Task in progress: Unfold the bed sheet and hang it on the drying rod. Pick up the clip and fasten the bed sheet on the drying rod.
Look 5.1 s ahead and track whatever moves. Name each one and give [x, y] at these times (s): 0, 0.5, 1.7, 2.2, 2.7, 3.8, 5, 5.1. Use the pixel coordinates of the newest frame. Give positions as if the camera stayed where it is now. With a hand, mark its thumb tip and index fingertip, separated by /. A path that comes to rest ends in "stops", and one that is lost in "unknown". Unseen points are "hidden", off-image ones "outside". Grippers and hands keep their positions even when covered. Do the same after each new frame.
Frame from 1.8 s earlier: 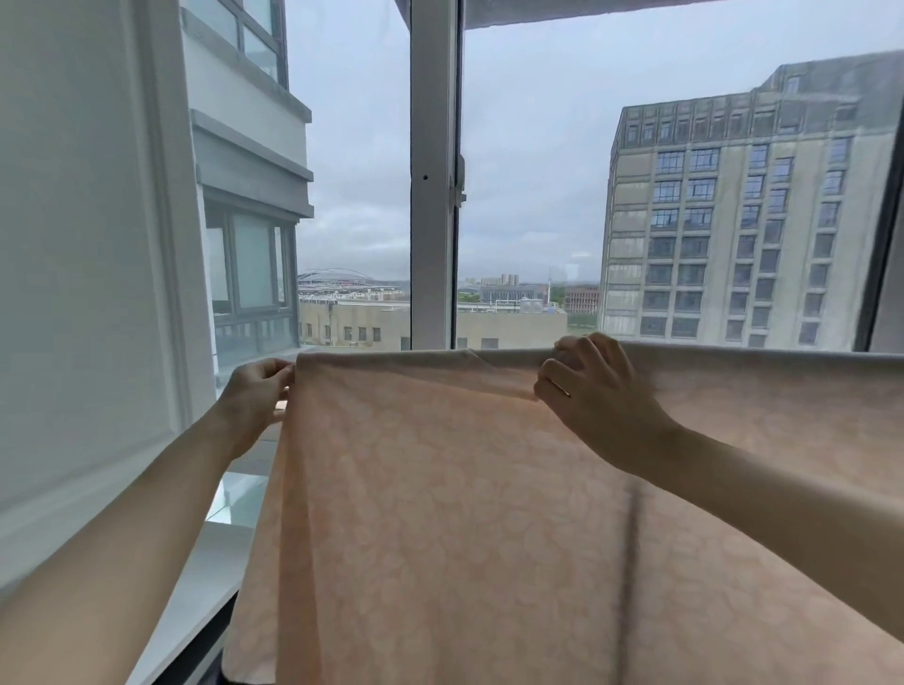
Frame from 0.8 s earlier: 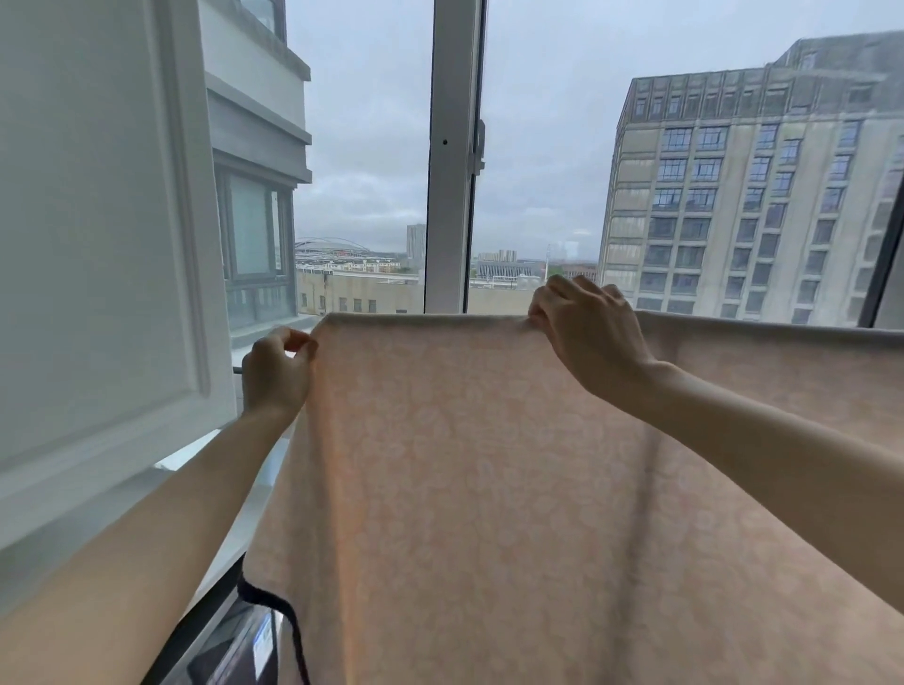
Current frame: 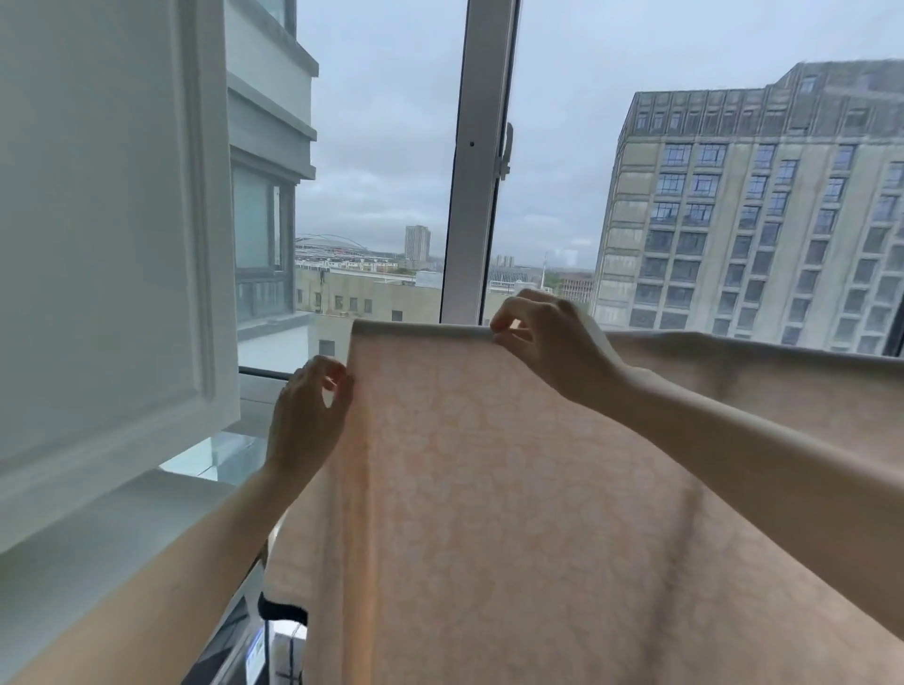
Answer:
peach leaf-patterned bed sheet: [593, 516] [552, 480] [514, 659] stops
left hand: [346, 373]/[342, 374] [328, 303]/[331, 310] [277, 557]/[280, 546] outside unknown
right hand: [495, 337]/[496, 334] [502, 286]/[499, 290] [357, 483]/[349, 478] outside outside unknown

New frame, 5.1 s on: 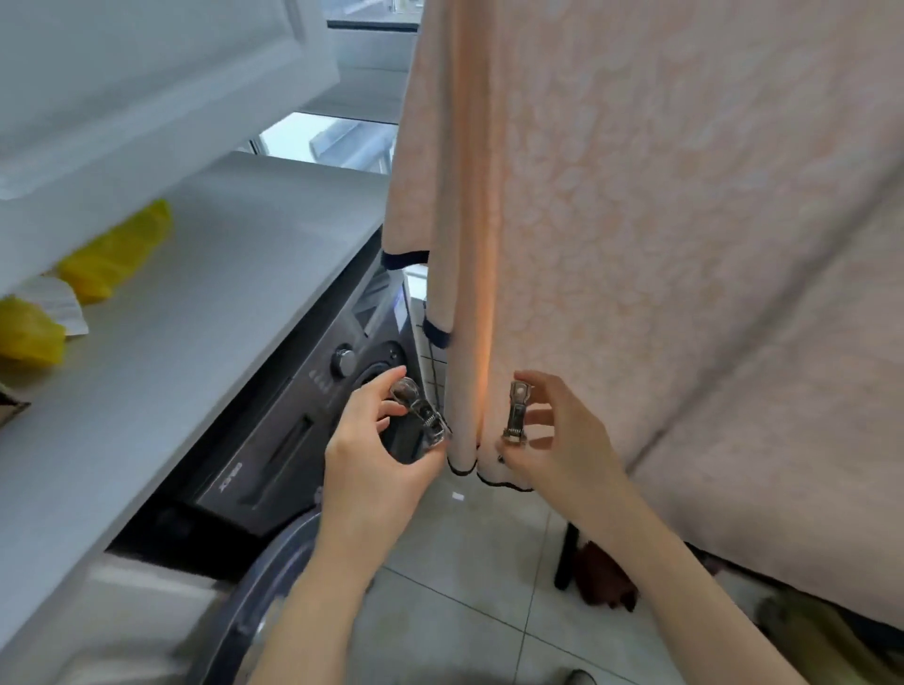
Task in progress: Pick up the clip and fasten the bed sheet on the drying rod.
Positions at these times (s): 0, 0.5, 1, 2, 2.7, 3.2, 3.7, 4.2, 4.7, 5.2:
metal spring clip: [421, 411] [628, 301] [720, 41] outside outside outside outside hidden hidden hidden
metal spring clip: [517, 412] [712, 325] [821, 59] outside outside outside outside hidden hidden hidden
left hand: [452, 445]/[411, 370] [647, 333]/[616, 266] [774, 59]/outside outside outside outside outside outside unknown
right hand: [496, 444]/[509, 375] [693, 350]/[708, 286] [795, 106]/outside outside outside outside unknown

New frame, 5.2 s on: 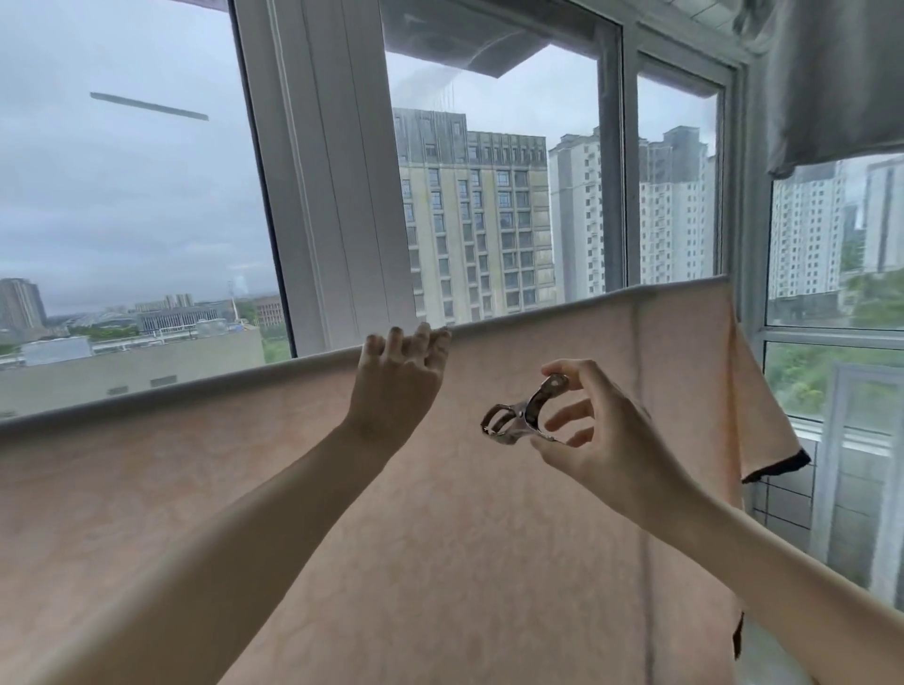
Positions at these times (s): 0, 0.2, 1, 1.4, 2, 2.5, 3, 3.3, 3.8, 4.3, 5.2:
peach leaf-patterned bed sheet: [410, 516] [410, 516] [410, 516] [410, 516] [644, 388] [657, 378] [650, 382] [642, 387] [639, 384] [639, 386] [536, 442]
metal spring clip: [521, 415] [551, 376] [647, 348] [713, 318] [787, 301] [794, 285] [777, 266] [767, 264] [745, 268] [725, 270] [722, 269]
left hand: [411, 359]/[432, 334] [455, 354]/[481, 321] [570, 332]/[587, 304] [617, 323]/[631, 290] [664, 297]/[661, 292] [659, 271]/[665, 274] [671, 291]/[659, 285] [664, 291]/[650, 291] [665, 290]/[649, 294] [668, 290]/[652, 292] [523, 327]/[514, 314]
right hand: [525, 440]/[538, 374] [551, 404]/[563, 347] [641, 371]/[655, 327] [696, 343]/[706, 300] [759, 327]/[766, 286] [758, 310]/[763, 271] [740, 286]/[744, 248] [728, 283]/[725, 237] [706, 279]/[691, 248] [695, 273]/[678, 240] [590, 322]/[575, 299]

